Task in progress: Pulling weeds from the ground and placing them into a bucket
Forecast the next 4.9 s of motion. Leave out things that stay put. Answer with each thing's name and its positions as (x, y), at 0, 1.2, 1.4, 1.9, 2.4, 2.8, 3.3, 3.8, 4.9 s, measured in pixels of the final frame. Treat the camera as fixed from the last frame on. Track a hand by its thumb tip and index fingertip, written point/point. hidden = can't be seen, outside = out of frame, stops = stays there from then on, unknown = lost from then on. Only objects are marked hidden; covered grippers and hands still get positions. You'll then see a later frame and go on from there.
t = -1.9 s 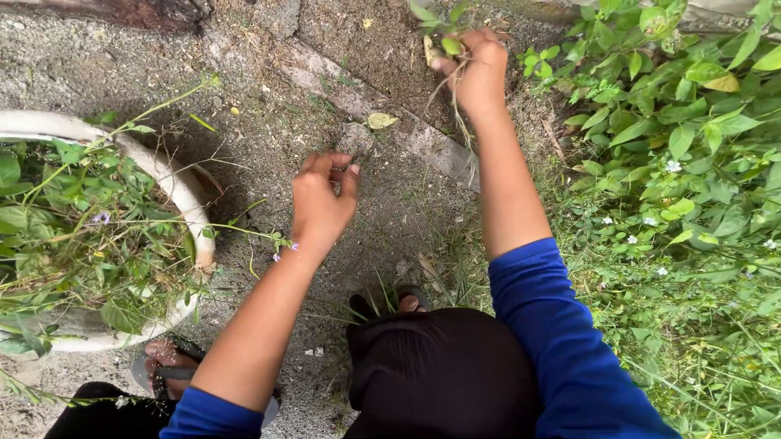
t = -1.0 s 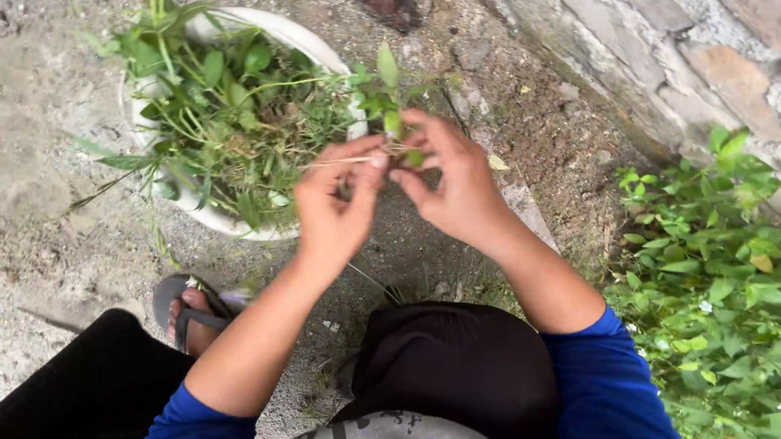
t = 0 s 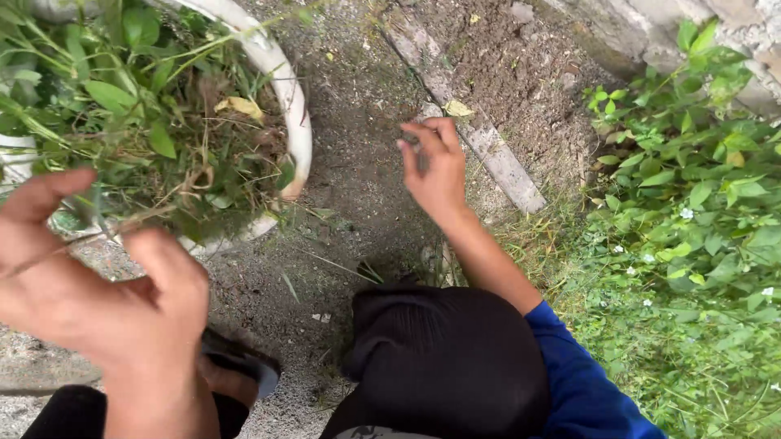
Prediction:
flat gray stone: (426, 115) (426, 115) (424, 125) (420, 159) (416, 170) stops
handful of tiny weeds: hidden hidden hidden (463, 117) (448, 110) (444, 89) (416, 83) (436, 86) (419, 97)
left hand: (109, 226)/(83, 182) (403, 149)/(401, 132) (422, 155)/(401, 129) (412, 188)/(395, 151) (409, 163)/(393, 146) (385, 120)/(379, 94) (362, 94)/(355, 68) (363, 105)/(362, 97) (398, 94)/(407, 91)
right hand: (401, 144)/(400, 127) (502, 97)/(516, 70) (449, 125)/(449, 105) (459, 121)/(452, 105) (451, 109)/(446, 108) (445, 89)/(441, 84) (414, 79)/(409, 73) (419, 81)/(421, 75) (419, 88)/(409, 81)

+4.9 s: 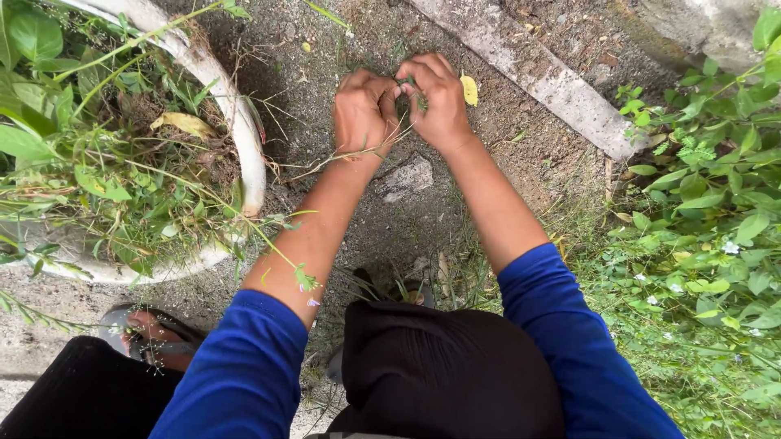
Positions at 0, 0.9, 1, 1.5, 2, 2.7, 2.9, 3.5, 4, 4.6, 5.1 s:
flat gray stone: (406, 178) (406, 178) (406, 178) (406, 178) (406, 178) (411, 171) (411, 171) (296, 159) (133, 109) (136, 122) (136, 122)
small yellow leaf: (469, 90) (469, 90) (469, 90) (469, 90) (469, 90) (455, 87) (484, 111) (353, 180) (253, 142) (159, 107) (159, 107)
handful of tiny weeds: (412, 95) (400, 88) (399, 87) (439, 74) (490, 120) (470, 106) (505, 129) (394, 184) hidden hidden hidden
left hand: (387, 92)/(398, 88) (343, 88)/(328, 51) (351, 76)/(332, 40) (361, 47)/(358, 42) (411, 131)/(408, 109) (415, 189)/(396, 155) (403, 197)/(391, 162) (312, 215)/(257, 177) (129, 175)/(111, 134) (297, 244)/(299, 218) (427, 336)/(440, 325)
right hand: (414, 84)/(401, 77) (391, 79)/(381, 56) (382, 70)/(379, 68) (415, 66)/(415, 65) (473, 121)/(488, 108) (469, 102)/(466, 87) (486, 120)/(489, 117) (369, 202)/(356, 155) (200, 129)/(150, 110) (304, 243)/(287, 237) (432, 378)/(431, 372)

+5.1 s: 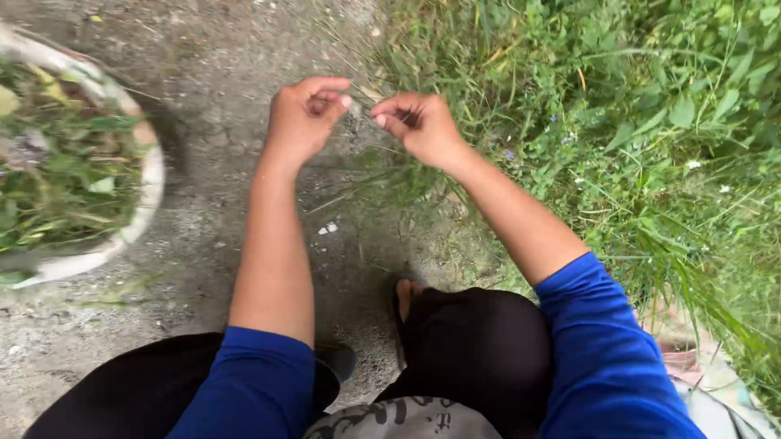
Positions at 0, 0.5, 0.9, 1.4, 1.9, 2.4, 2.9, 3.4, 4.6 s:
long grass clump with roots: (397, 180) (430, 193) (427, 174) (435, 168) (442, 171) (444, 181) (467, 184) (482, 177) (471, 192)
left hand: (351, 102)/(351, 86) (421, 185)/(405, 184) (420, 186)/(414, 184) (441, 185)/(432, 187) (435, 191)/(436, 195) (438, 203)/(435, 209) (456, 224)/(455, 226) (464, 247)/(454, 218) (439, 248)/(435, 230)
right hand: (380, 123)/(373, 117) (433, 208)/(421, 208) (427, 164)/(419, 142) (411, 164)/(431, 163) (423, 168)/(428, 170) (429, 185)/(436, 193) (452, 195)/(460, 207) (474, 188)/(474, 187) (460, 198)/(465, 187)

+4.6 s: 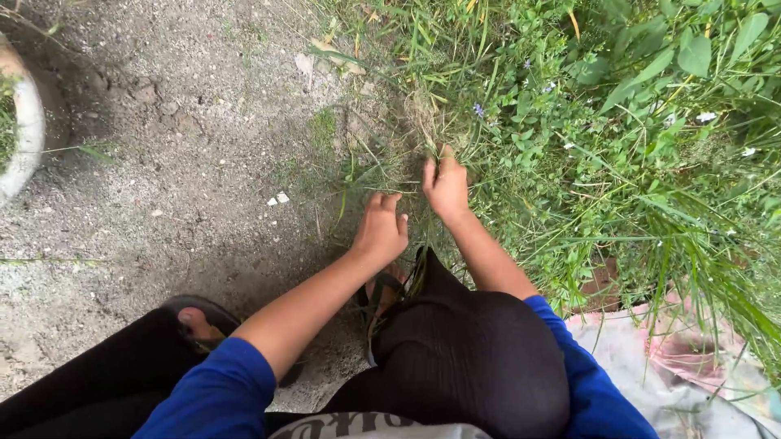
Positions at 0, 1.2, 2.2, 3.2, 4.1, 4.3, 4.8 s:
long grass clump with roots: (432, 152) (429, 150) (344, 178) (351, 131) (290, 157) (294, 154) (301, 149)
left hand: (401, 219)/(398, 199) (398, 219)/(394, 200) (314, 236)/(308, 234) (308, 208)/(295, 205) (295, 192)/(295, 195) (299, 189)/(299, 194) (276, 183)/(282, 195)
right hand: (426, 163)/(433, 150) (426, 167)/(429, 165) (334, 198)/(326, 177) (340, 136)/(345, 147) (266, 184)/(301, 174) (277, 174)/(301, 169) (284, 164)/(296, 168)

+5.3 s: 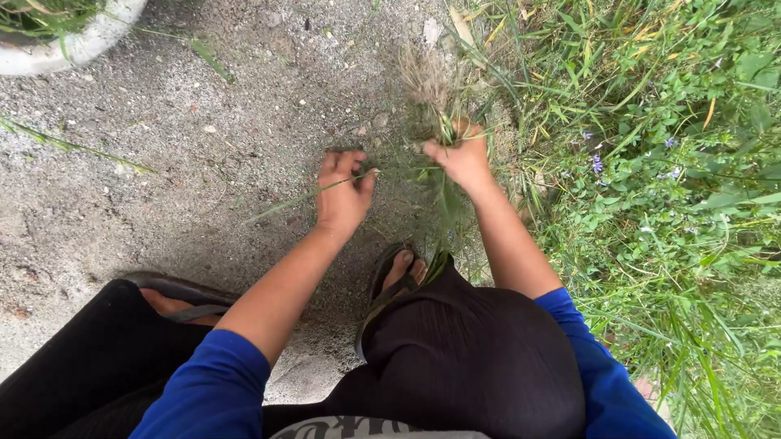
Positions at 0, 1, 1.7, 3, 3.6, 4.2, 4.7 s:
long grass clump with roots: (444, 128) (443, 135) (432, 147) (422, 127) (446, 127) (422, 131) outside
left hand: (374, 174)/(364, 163) (379, 167)/(368, 168) (375, 155)/(369, 155) (357, 147)/(349, 148) (396, 140)/(391, 143) (408, 136)/(404, 143) outside
right hand: (423, 152)/(440, 142) (427, 149)/(416, 140) (412, 167)/(426, 151) (412, 145)/(422, 132) (444, 136)/(450, 126) (408, 163)/(427, 129) (257, 49)/(244, 2)

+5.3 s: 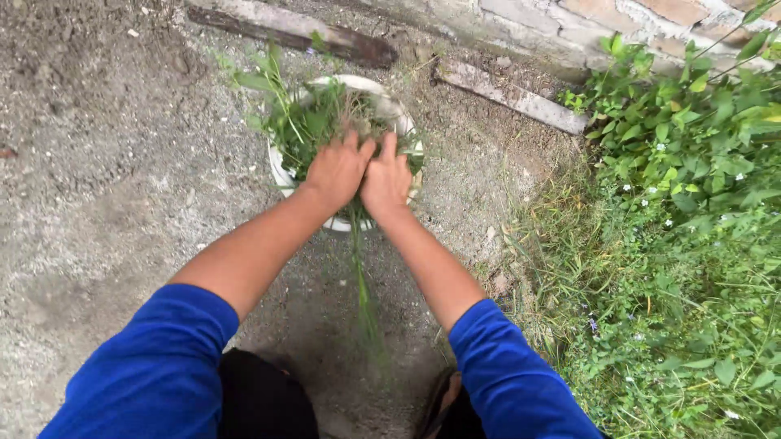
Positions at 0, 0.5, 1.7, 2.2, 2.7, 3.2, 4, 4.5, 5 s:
long grass clump with roots: (356, 152) (363, 183) (339, 261) stops
small grass tuft: hidden hidden (482, 315) (483, 312) (496, 326) (521, 344) (499, 334) (490, 326) (515, 334)
thin grass sprig: hidden hidden hidden (468, 298) (467, 302) (470, 308) (463, 311) (463, 310) (451, 303)
left hand: (358, 161)/(359, 142) (346, 185)/(356, 159) (466, 315)/(466, 316) (480, 299)/(475, 298) (479, 308)/(473, 305) (480, 316)/(477, 314) (471, 315)/(468, 313) (471, 314)/(468, 311) (451, 313)/(454, 311)
right hand: (369, 170)/(366, 161) (366, 192)/(358, 171) (469, 325)/(480, 325) (473, 310)/(477, 311) (487, 323)/(488, 324) (509, 352)/(505, 356) (488, 334)/(488, 341) (479, 332)/(479, 335) (505, 327)/(509, 328)

